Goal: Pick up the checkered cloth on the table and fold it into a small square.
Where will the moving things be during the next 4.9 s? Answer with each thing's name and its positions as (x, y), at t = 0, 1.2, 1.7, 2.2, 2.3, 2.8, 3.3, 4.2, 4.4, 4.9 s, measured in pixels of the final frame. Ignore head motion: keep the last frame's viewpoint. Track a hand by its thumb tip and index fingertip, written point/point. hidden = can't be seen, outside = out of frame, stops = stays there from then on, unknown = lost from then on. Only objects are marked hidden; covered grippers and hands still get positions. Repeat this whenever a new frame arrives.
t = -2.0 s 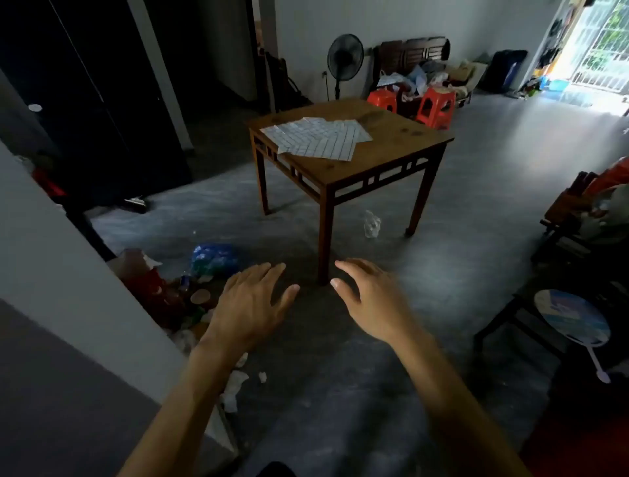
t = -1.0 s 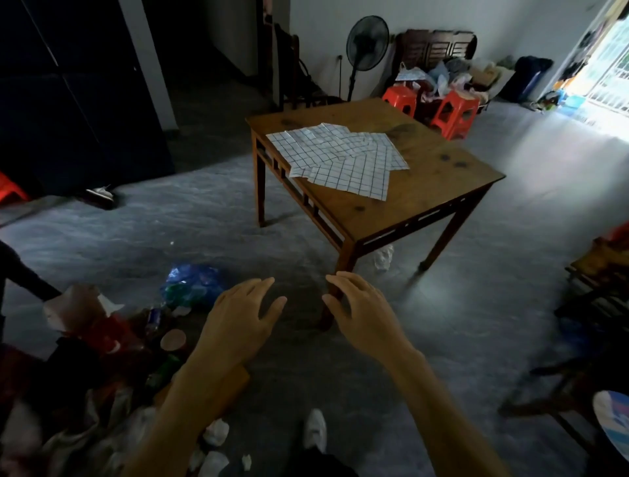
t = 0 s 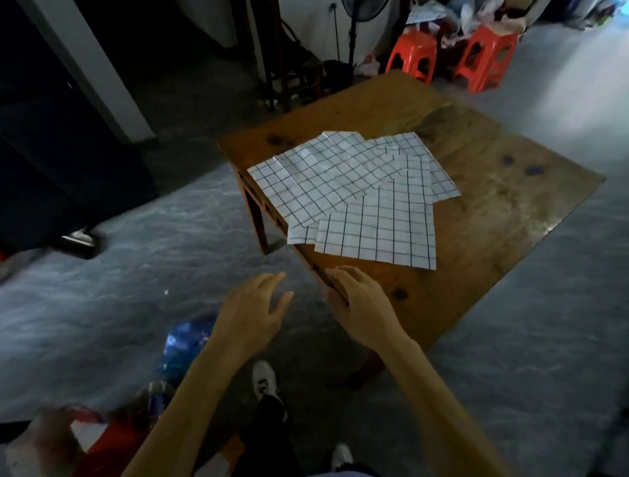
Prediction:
white checkered cloth: (323, 175) (323, 175) (323, 175) (323, 180) (323, 181) (325, 172) (335, 150) (367, 125) (374, 146) (379, 167)
left hand: (291, 291)/(281, 267) (265, 171)/(271, 164) (260, 186)/(272, 178) (245, 188)/(260, 184) (245, 190)/(257, 185) (262, 175)/(265, 173) (289, 112)/(293, 110) (355, 29)/(358, 31) (381, 52)/(382, 54) (407, 84)/(407, 86)
right hand: (325, 289)/(327, 268) (286, 173)/(294, 169) (282, 204)/(291, 200) (270, 222)/(280, 212) (271, 220)/(278, 212) (288, 196)/(293, 191) (335, 138)/(341, 146) (407, 48)/(418, 62) (436, 76)/(442, 84) (453, 107)/(457, 115)

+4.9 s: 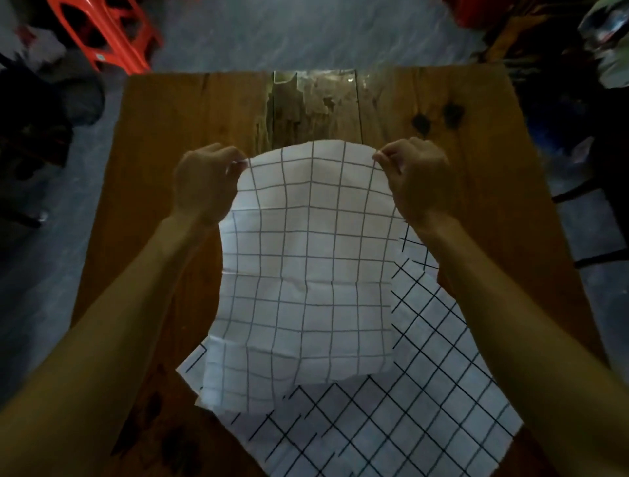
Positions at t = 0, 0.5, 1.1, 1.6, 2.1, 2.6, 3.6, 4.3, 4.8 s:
white checkered cloth: (307, 275) (295, 265) (295, 330) (300, 320) (291, 248) (277, 251) (275, 273) (280, 279) (280, 279)
left hand: (247, 159)/(245, 156) (218, 161)/(215, 152) (222, 298)/(221, 291) (217, 233)/(217, 228) unknown
right hand: (376, 153)/(384, 154) (355, 143)/(363, 144) (351, 292)/(355, 285) (362, 229)/(364, 231) (355, 97)/(361, 101) (337, 188)/(340, 192) (274, 238)/(280, 217) (274, 230)/(284, 204) (279, 212)/(282, 208)

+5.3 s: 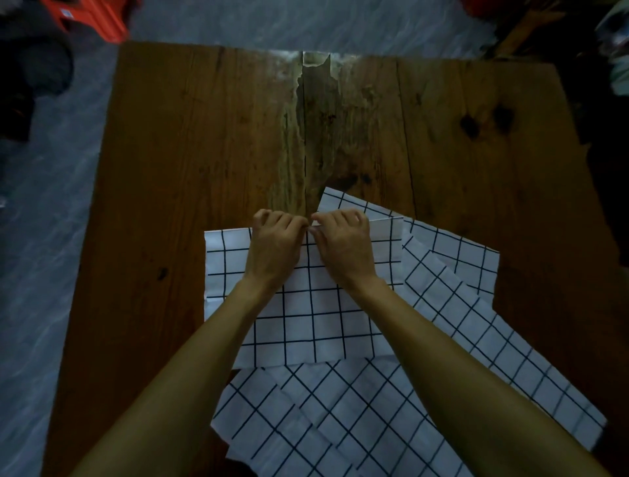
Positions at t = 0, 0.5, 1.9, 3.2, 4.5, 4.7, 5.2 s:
white checkered cloth: (305, 293) (307, 324) (388, 429) (368, 412) (370, 413) (378, 410) outside
left hand: (304, 226)/(305, 226) (268, 270)/(271, 258) (326, 350)/(327, 340) (309, 373)/(272, 333) (350, 342)/(356, 337) (366, 331)/(367, 329) (448, 418)/(448, 383)
right hand: (314, 223)/(316, 221) (334, 269)/(337, 261) (420, 336)/(414, 326) (411, 349)/(419, 312) (377, 336)/(375, 329) (380, 338)/(379, 336) (478, 413)/(494, 429)

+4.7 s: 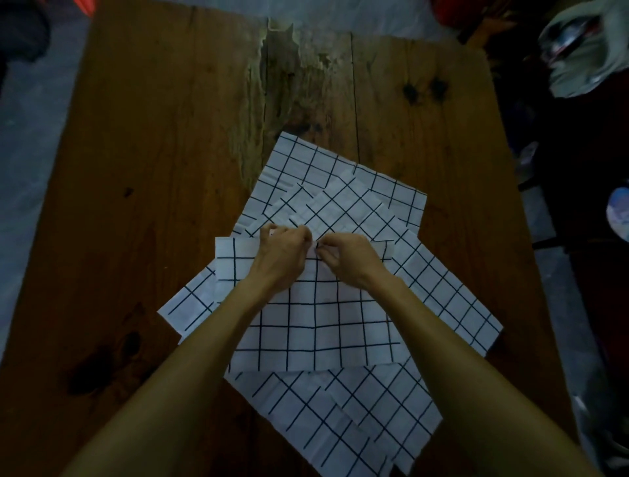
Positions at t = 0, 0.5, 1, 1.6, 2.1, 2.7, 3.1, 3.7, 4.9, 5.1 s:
white checkered cloth: (313, 305) (357, 316) (395, 402) (360, 355) (335, 328) (347, 357) (346, 321) (370, 339) (382, 347) (376, 346)
left hand: (305, 238)/(307, 239) (339, 245)/(342, 225) (396, 330)/(388, 311) (310, 328)/(310, 319) (252, 321)/(258, 314) (355, 315)/(346, 294) (274, 326)/(273, 319) (330, 302)/(320, 290) (358, 287)/(364, 272) (390, 322)/(396, 292)
right hand: (317, 246)/(318, 248) (364, 248)/(379, 268) (410, 314)/(402, 311) (385, 268)/(379, 257) (373, 256)/(369, 245) (360, 308)/(356, 297) (419, 273)/(420, 259) (399, 289)/(397, 278) (471, 315)/(421, 324) (410, 302)/(396, 269)

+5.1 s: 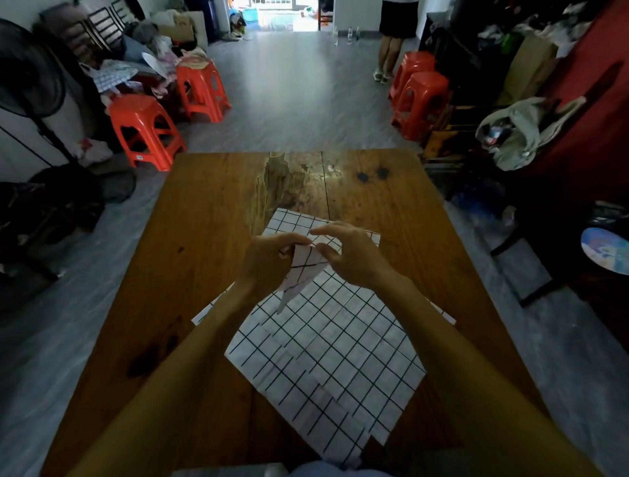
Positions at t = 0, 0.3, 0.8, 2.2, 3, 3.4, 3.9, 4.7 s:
white checkered cloth: (303, 269) (306, 278) (310, 282) (318, 273) (310, 270) (319, 283) (306, 276) (300, 282)
left hand: (297, 243)/(307, 238) (294, 241)/(299, 235) (302, 243)/(305, 240) (310, 252)/(309, 238) (279, 240)/(284, 238) (324, 244)/(315, 222) (291, 221)/(290, 218) (292, 232)/(292, 229)
right hand: (317, 245)/(310, 232) (313, 249)/(309, 248) (309, 249)/(307, 247) (324, 247)/(321, 254) (334, 241)/(328, 244) (319, 248)/(315, 251) (339, 276)/(338, 282) (337, 293)/(339, 302)

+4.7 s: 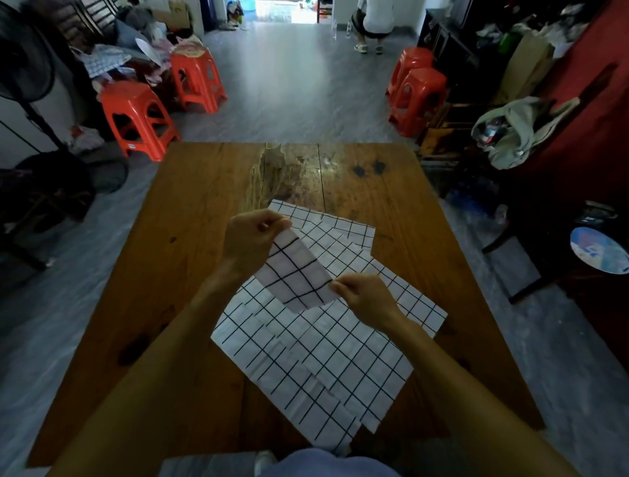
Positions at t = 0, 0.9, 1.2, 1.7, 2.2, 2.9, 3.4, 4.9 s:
white checkered cloth: (295, 270) (305, 260) (293, 275) (340, 299) (541, 372) outside (627, 245) (444, 95)
left hand: (288, 220)/(288, 218) (278, 247)/(280, 240) (265, 261)/(268, 257) (314, 278)/(315, 276) (517, 348)/(518, 340) outside (607, 229)/(596, 223) (433, 94)/(428, 94)
right hand: (332, 283)/(333, 292) (325, 241)/(319, 239) (319, 259)/(315, 257) (361, 294)/(373, 274) (570, 368)/(574, 346) outside outside (449, 86)/(443, 84)

